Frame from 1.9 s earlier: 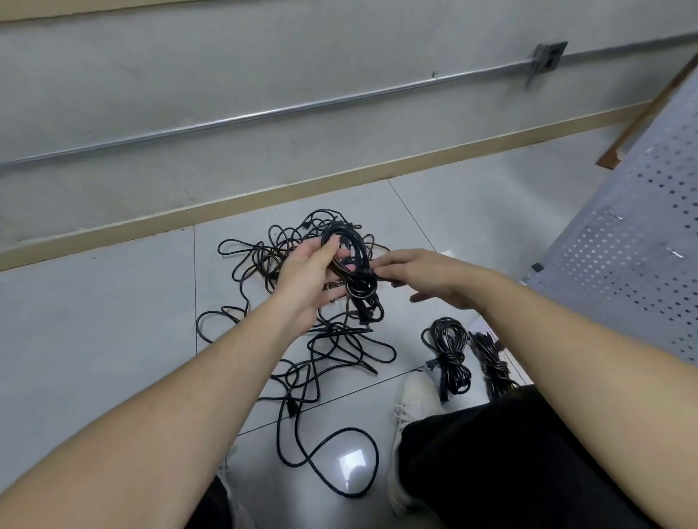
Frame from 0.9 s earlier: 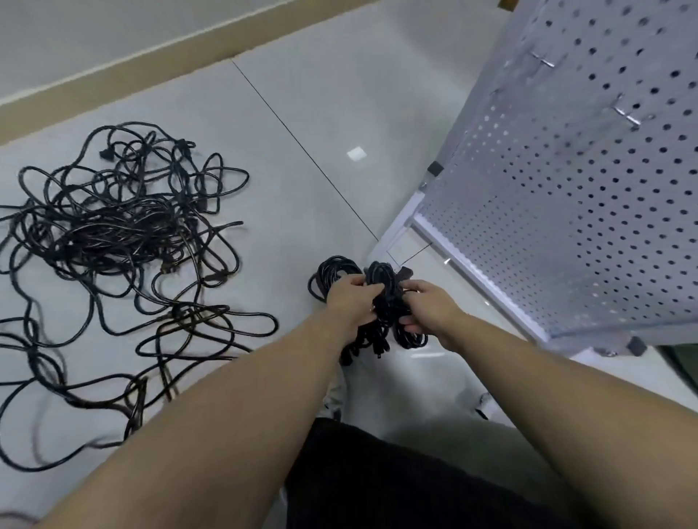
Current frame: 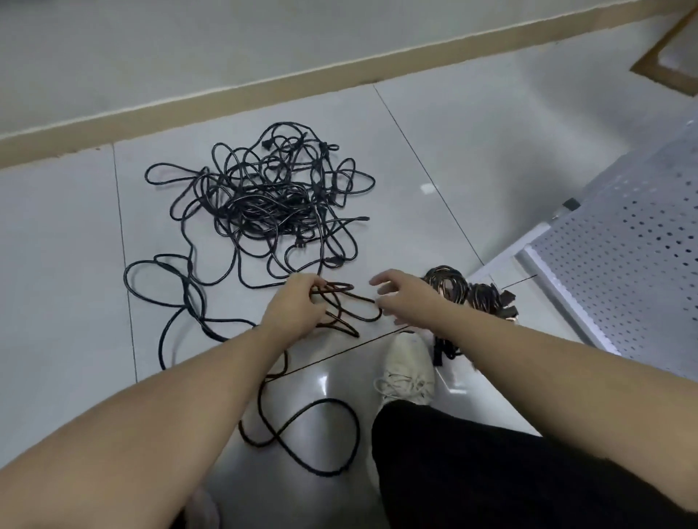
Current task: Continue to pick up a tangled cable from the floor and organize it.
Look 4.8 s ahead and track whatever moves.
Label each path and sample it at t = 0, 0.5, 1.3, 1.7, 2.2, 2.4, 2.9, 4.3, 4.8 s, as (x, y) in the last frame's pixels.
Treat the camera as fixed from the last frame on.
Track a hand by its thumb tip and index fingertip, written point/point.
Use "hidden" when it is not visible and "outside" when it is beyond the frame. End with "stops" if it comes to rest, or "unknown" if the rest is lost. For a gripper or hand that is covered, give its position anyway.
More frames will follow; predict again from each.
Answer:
long black power cable: (333, 316) (306, 327) (252, 320) (149, 364) (132, 358) (115, 331) (7, 287) outside outside
left hand: (324, 301)/(326, 286) (283, 329)/(280, 322) (238, 251)/(243, 260) (10, 131)/(27, 144) (190, 285)/(200, 272) (153, 289)/(179, 305) outside outside outside
right hand: (379, 301)/(369, 287) (338, 325)/(343, 325) (297, 251)/(314, 278) (189, 342)/(201, 258) (60, 94)/(35, 139) (5, 71)/(4, 147) (84, 285)/(90, 284) outside (16, 291)/(97, 313)

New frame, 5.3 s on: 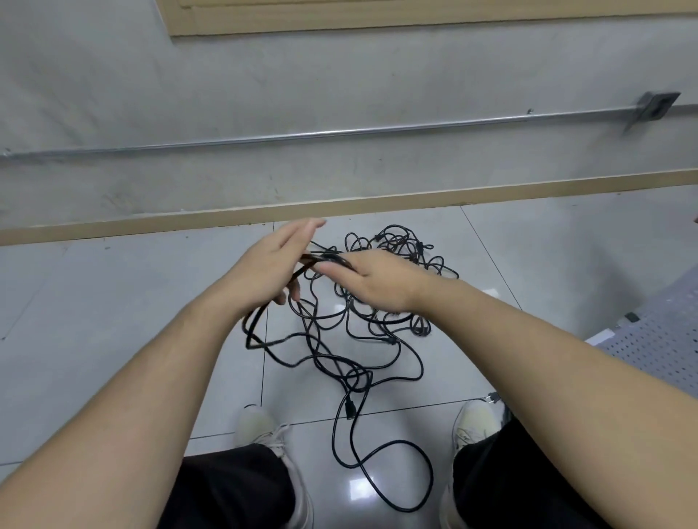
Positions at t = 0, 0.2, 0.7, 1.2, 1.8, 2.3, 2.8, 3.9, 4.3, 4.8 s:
long black power cable: (316, 327) (326, 329) (307, 319) (328, 332) (326, 315) (346, 342) (322, 341) (316, 351) (324, 357) (325, 363)
left hand: (314, 220)/(332, 229) (334, 234)/(297, 273) (286, 273)/(274, 304) (310, 234)/(263, 259) (243, 253)/(254, 285) (382, 314)/(373, 320) (211, 241)/(216, 251) (290, 255)/(296, 282) (344, 283)/(342, 294) (350, 295)/(354, 293)
right hand: (319, 263)/(340, 287) (333, 301)/(362, 306) (358, 249)/(380, 277) (323, 319)/(337, 331) (349, 250)/(365, 280) (347, 239)/(335, 256) (365, 262)/(373, 276) (346, 308)/(373, 324) (353, 308)/(382, 302) (337, 266)/(349, 296)

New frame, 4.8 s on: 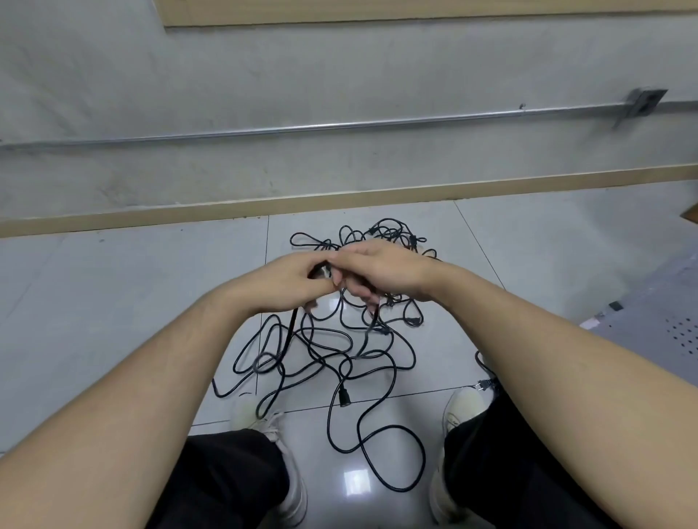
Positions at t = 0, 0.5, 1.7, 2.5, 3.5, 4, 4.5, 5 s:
left hand: (342, 280)/(345, 278) (238, 223)/(234, 247) (259, 214)/(273, 223) (343, 232)/(320, 263) (330, 227)/(312, 261) (348, 239)/(350, 268) (323, 221)/(308, 248) (328, 229)/(344, 236)
right hand: (328, 251)/(340, 279) (371, 302)/(395, 309) (381, 284)/(382, 291) (370, 307)/(390, 308) (376, 299)/(388, 310) (357, 266)/(348, 261) (376, 282)/(390, 303) (379, 306)/(412, 303)

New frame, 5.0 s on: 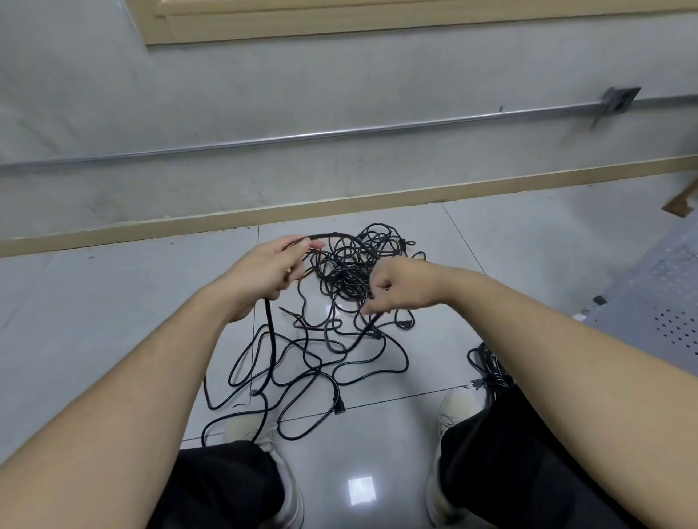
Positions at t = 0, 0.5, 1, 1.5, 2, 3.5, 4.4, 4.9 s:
long black power cable: (303, 349) (305, 351) (306, 351) (300, 348) (310, 354) (317, 349) (315, 351) (333, 351)
left hand: (307, 238)/(324, 244) (293, 233)/(310, 238) (337, 252)/(339, 271) (269, 225)/(287, 238) (356, 259)/(330, 289) (278, 236)/(274, 275) (316, 234)/(313, 288) (371, 278)/(354, 262)
right hand: (361, 312)/(393, 307) (371, 249)/(373, 266) (338, 239)/(340, 266) (353, 257)/(374, 297) (331, 288)/(368, 295) (384, 275)/(411, 284) (383, 269)/(397, 283) (375, 267)/(365, 255)

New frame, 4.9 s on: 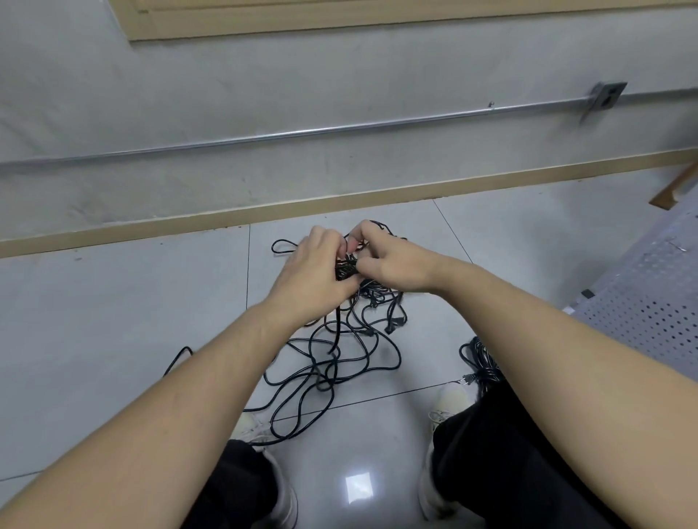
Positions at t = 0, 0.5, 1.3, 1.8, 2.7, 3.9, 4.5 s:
long black power cable: (322, 349) (328, 337) (333, 335) (322, 334) (328, 332) (363, 317) (359, 331)
left hand: (358, 275)/(341, 259) (337, 247)/(347, 255) (347, 251)/(353, 247) (316, 247)/(309, 255) (328, 237)/(337, 236) (403, 265)/(405, 270) (405, 269)/(397, 284)
right hand: (362, 263)/(352, 252) (357, 246)/(392, 265) (348, 253)/(358, 271) (372, 269)/(366, 285) (376, 227)/(387, 246) (408, 179)/(409, 195) (411, 194)/(407, 211)

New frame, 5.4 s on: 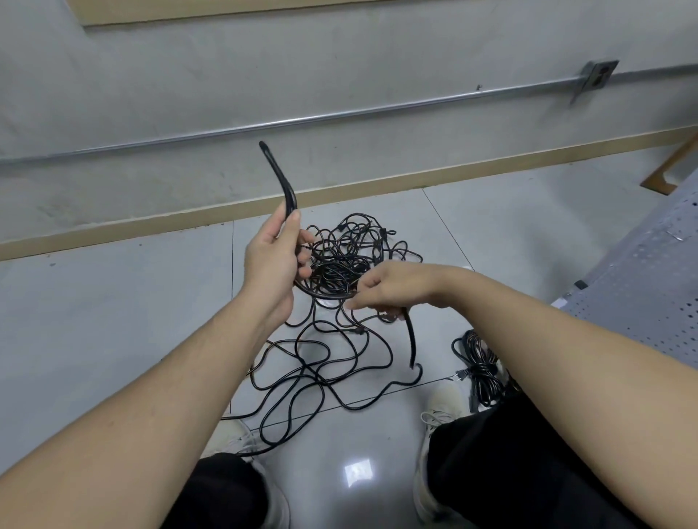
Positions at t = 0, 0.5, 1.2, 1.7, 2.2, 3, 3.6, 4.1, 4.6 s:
long black power cable: (316, 322) (321, 319) (341, 308) (340, 299) (372, 288) (375, 298) (370, 295) (312, 271) (287, 284)
left hand: (298, 215)/(293, 200) (307, 216)/(307, 218) (378, 267)/(350, 265) (338, 270)/(337, 264) (370, 283)/(369, 281) (396, 291)/(407, 277) (393, 273)/(399, 283) (312, 206)/(324, 210) (223, 196)/(251, 217)
right hand: (343, 306)/(373, 303) (353, 242)/(374, 257) (353, 231)/(393, 233) (389, 211)/(409, 226) (388, 190)/(407, 206) (405, 176)/(390, 198) (424, 191)/(377, 211) (330, 329)/(331, 328) (340, 289)/(354, 298)

